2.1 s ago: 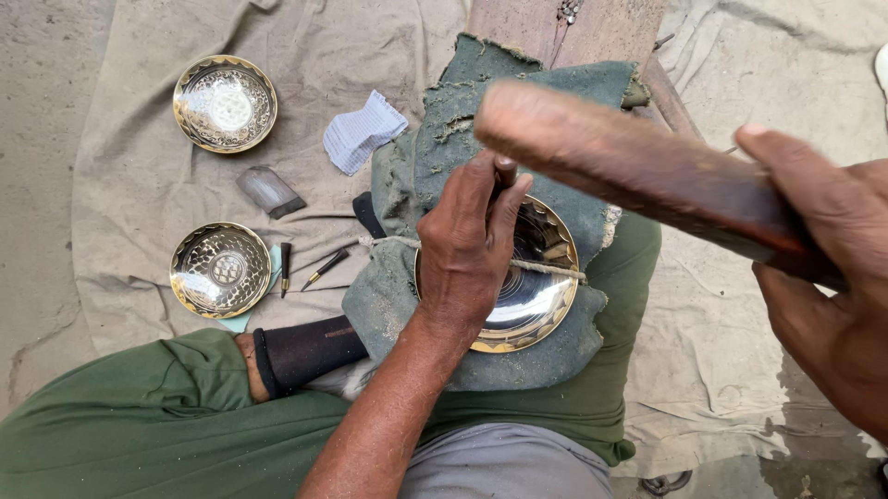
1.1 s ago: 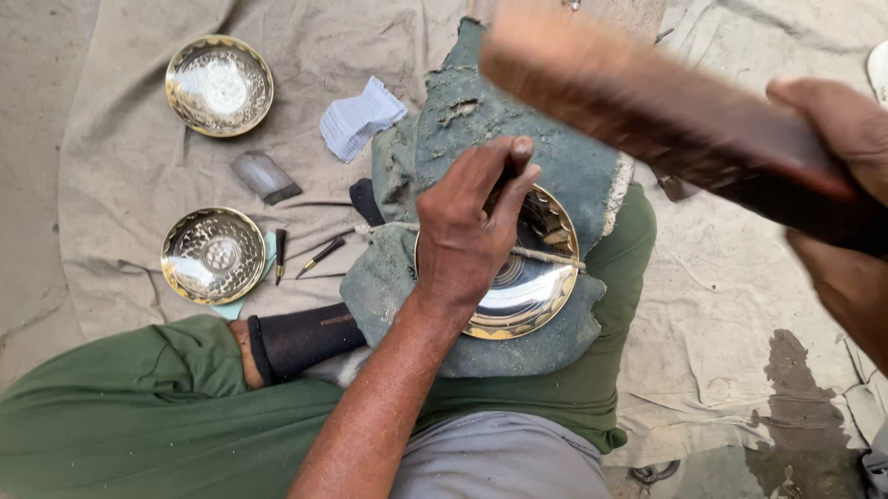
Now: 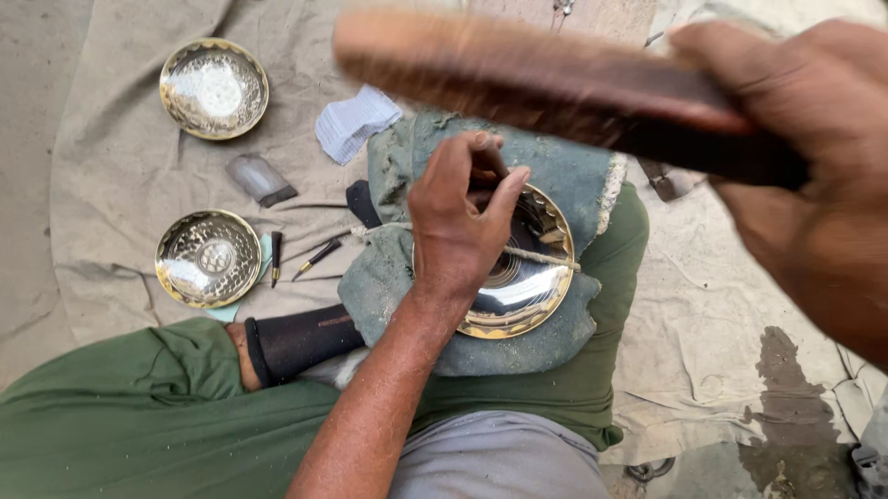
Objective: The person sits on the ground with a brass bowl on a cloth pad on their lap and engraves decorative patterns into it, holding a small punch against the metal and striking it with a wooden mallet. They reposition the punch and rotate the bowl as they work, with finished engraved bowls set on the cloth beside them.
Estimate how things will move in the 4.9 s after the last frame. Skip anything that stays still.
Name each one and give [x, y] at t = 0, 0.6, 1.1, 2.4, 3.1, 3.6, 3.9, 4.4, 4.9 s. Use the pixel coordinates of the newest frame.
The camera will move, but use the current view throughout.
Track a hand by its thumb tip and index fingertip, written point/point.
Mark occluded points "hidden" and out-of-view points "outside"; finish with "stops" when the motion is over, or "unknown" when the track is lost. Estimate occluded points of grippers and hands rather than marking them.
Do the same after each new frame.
wooden mallet stick: [576, 94] [730, 252] [711, 279] [694, 299] [726, 320] [640, 307] [715, 283] [640, 154] [610, 156]
small metal punch: [488, 164] [560, 161] [591, 185] [594, 200] [588, 218] [582, 230] [500, 127] [466, 152] [470, 186]
left hand: [526, 172]/[494, 149] [560, 181]/[584, 140] [559, 174]/[616, 171] [586, 189]/[606, 195] [601, 224]/[573, 206] [583, 212]/[540, 209] [520, 146]/[520, 85] [494, 161]/[468, 128] [493, 177]/[480, 157]
right hand: [697, 140]/[691, 57] [662, 333]/[694, 272] [659, 338]/[714, 306] [636, 334]/[665, 318] [623, 331]/[642, 330] [605, 358]/[627, 344] [634, 325]/[660, 298] [740, 211]/[737, 142] [753, 177]/[726, 110]

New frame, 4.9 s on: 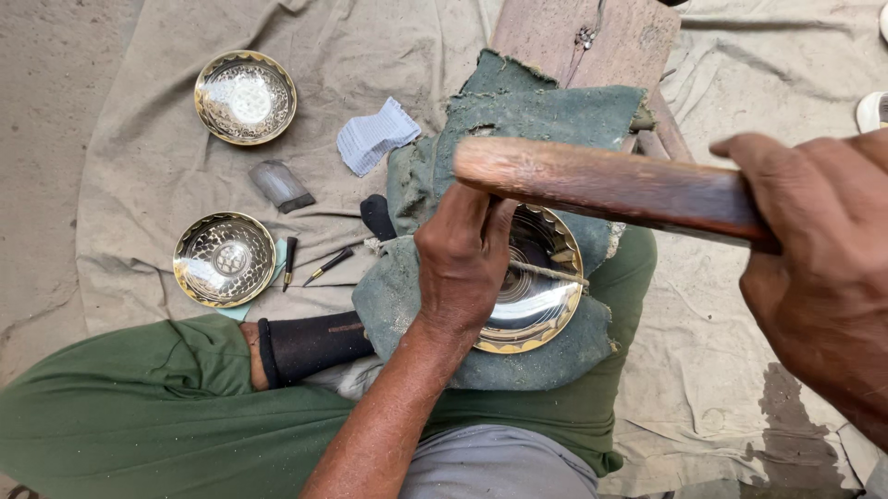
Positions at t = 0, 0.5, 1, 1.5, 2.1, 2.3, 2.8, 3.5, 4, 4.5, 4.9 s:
wooden mallet stick: [624, 189] [550, 203] [548, 164] [566, 187] [544, 167] [553, 153] [676, 205] [675, 196] [691, 138] [671, 159] [627, 129]
small metal punch: [488, 208] [485, 209] [483, 210] [478, 212] [481, 204] [488, 202] [515, 210] [522, 206] [522, 201] [518, 197] [507, 195]
left hand: [511, 201]/[500, 181] [492, 216]/[483, 223] [510, 205]/[489, 199] [511, 200]/[486, 188] [516, 197]/[490, 190] [521, 199]/[502, 197] [540, 207]/[525, 165] [545, 201]/[529, 190] [544, 201]/[528, 178] [547, 201]/[529, 179] [538, 200]/[510, 195]
right hand: [759, 216]/[736, 153] [720, 198]/[695, 135] [730, 199]/[704, 132] [726, 185]/[723, 144] [735, 155]/[708, 117] [741, 182]/[708, 112] [822, 241]/[786, 173] [799, 242]/[793, 179] [791, 208]/[787, 154] [787, 186]/[767, 133] [785, 174]/[763, 113]

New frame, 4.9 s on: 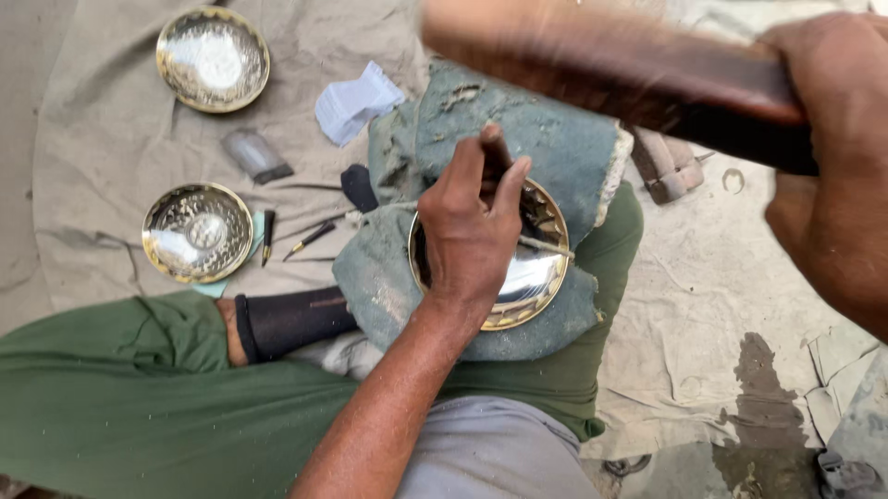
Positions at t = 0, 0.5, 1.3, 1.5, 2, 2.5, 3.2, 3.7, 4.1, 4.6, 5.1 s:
wooden mallet stick: [624, 72] [600, 111] [643, 285] [580, 342] [573, 358] [573, 358] [573, 358] [573, 358] [665, 316] [680, 270] [669, 230]
small metal punch: [494, 157] [495, 164] [413, 169] [431, 203] [433, 163] [454, 194] [444, 169] [444, 188] [515, 116] [555, 137] [576, 174]
brass bowl with dark ringed center: [509, 255] [509, 255] [509, 255] [509, 255] [494, 235] [502, 242] [503, 236] [498, 244] stops
left hand: [526, 162]/[498, 157] [528, 170]/[497, 163] [433, 183]/[422, 174] [443, 216]/[428, 207] [443, 175]/[426, 168] [445, 209]/[438, 193] [434, 190]/[425, 171] [433, 191]/[429, 162] [509, 154]/[521, 109] [545, 166]/[581, 108] [538, 161]/[594, 163]
right hand: [775, 132]/[758, 67] [766, 93]/[735, 63] [600, 323]/[621, 296] [573, 349]/[607, 292] [560, 239]/[569, 240] [549, 268]/[571, 221] [572, 245]/[577, 215] [575, 300]/[597, 256] [620, 374]/[668, 317] [610, 342]/[648, 324] [637, 303]/[677, 290]

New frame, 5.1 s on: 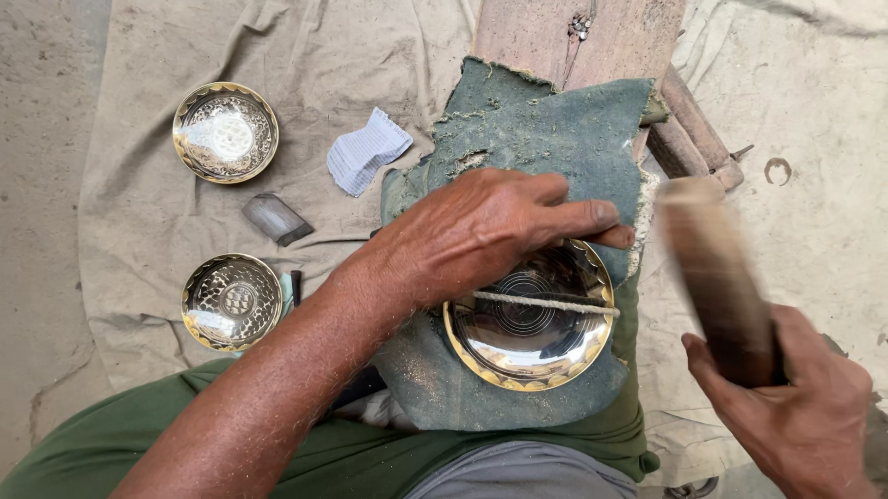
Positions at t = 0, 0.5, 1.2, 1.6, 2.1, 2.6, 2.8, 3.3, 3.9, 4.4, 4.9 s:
wooden mallet stick: [721, 291] [799, 291] [691, 305] [667, 337] [708, 373] [675, 373] [679, 380] [646, 381] [637, 380] [656, 390] [744, 302]
small metal punch: [605, 234] [609, 223] [609, 243] [613, 255] [613, 266] [611, 266] [607, 269] [601, 273] [596, 273] [613, 253] [540, 192]
left hand: [561, 224]/[625, 221] [558, 219]/[624, 206] [576, 233]/[614, 226] [622, 257]/[593, 239] [621, 268]/[601, 252] [625, 270]/[573, 255] [612, 259]/[571, 249] [605, 259]/[567, 256] [591, 251]/[564, 254] [618, 258]/[579, 247] [536, 224]/[550, 179]
right hand: [691, 348]/[736, 330] [720, 358]/[740, 336] [669, 356]/[701, 344] [630, 378]/[654, 365] [629, 385]/[659, 369] [613, 406]/[635, 376] [609, 402]/[631, 379] [607, 403]/[632, 376] [611, 409]/[630, 377] [604, 407]/[621, 387] [661, 372]/[691, 323]

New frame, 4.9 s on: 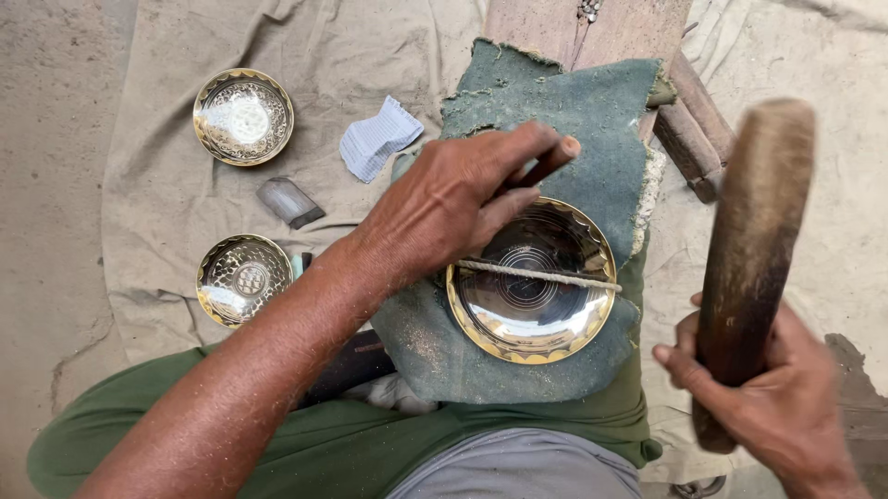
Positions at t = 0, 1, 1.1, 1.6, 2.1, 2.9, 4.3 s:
wooden mallet stick: [749, 270] [676, 254] [727, 259] [664, 313] [672, 338] [652, 346] [688, 216]
small metal punch: [547, 165] [580, 201] [584, 194] [588, 216] [586, 239] [584, 236] [542, 192]
left hand: [542, 198]/[557, 151] [534, 208]/[579, 182] [537, 199]/[591, 180] [570, 211]/[589, 202] [591, 247]/[557, 235] [589, 233]/[571, 231] [511, 208]/[557, 174]
right hand: [667, 354]/[699, 306] [667, 332]/[698, 312] [667, 329]/[694, 310] [620, 359]/[642, 344] [612, 379]/[632, 355] [615, 387]/[631, 353] [684, 312]/[722, 292]

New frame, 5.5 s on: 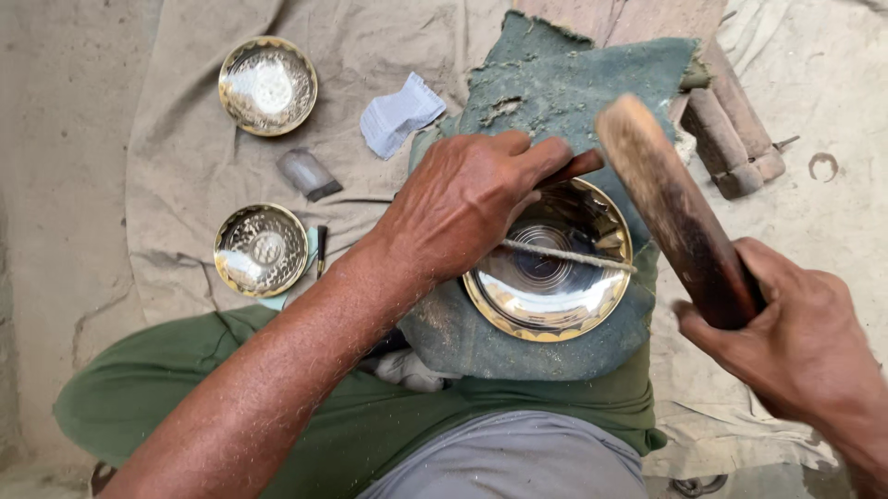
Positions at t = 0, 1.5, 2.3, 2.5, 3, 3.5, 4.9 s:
wooden mallet stick: [683, 222] [660, 323] [652, 336] [650, 335] [678, 330] [690, 349] [768, 296]
small metal punch: [570, 169] [589, 203] [587, 208] [586, 208] [581, 211] [620, 162] [664, 204]
left hand: [538, 173]/[553, 160] [588, 213]/[556, 207] [582, 207]/[576, 206] [574, 201]/[572, 203] [587, 219]/[542, 210] [586, 165]/[596, 161] [637, 180]/[663, 183]
right hand: [684, 309]/[719, 282] [620, 360]/[637, 332] [617, 377]/[634, 348] [619, 376]/[635, 344] [619, 368]/[641, 336] [606, 386]/[633, 356] [722, 362]/[771, 356]

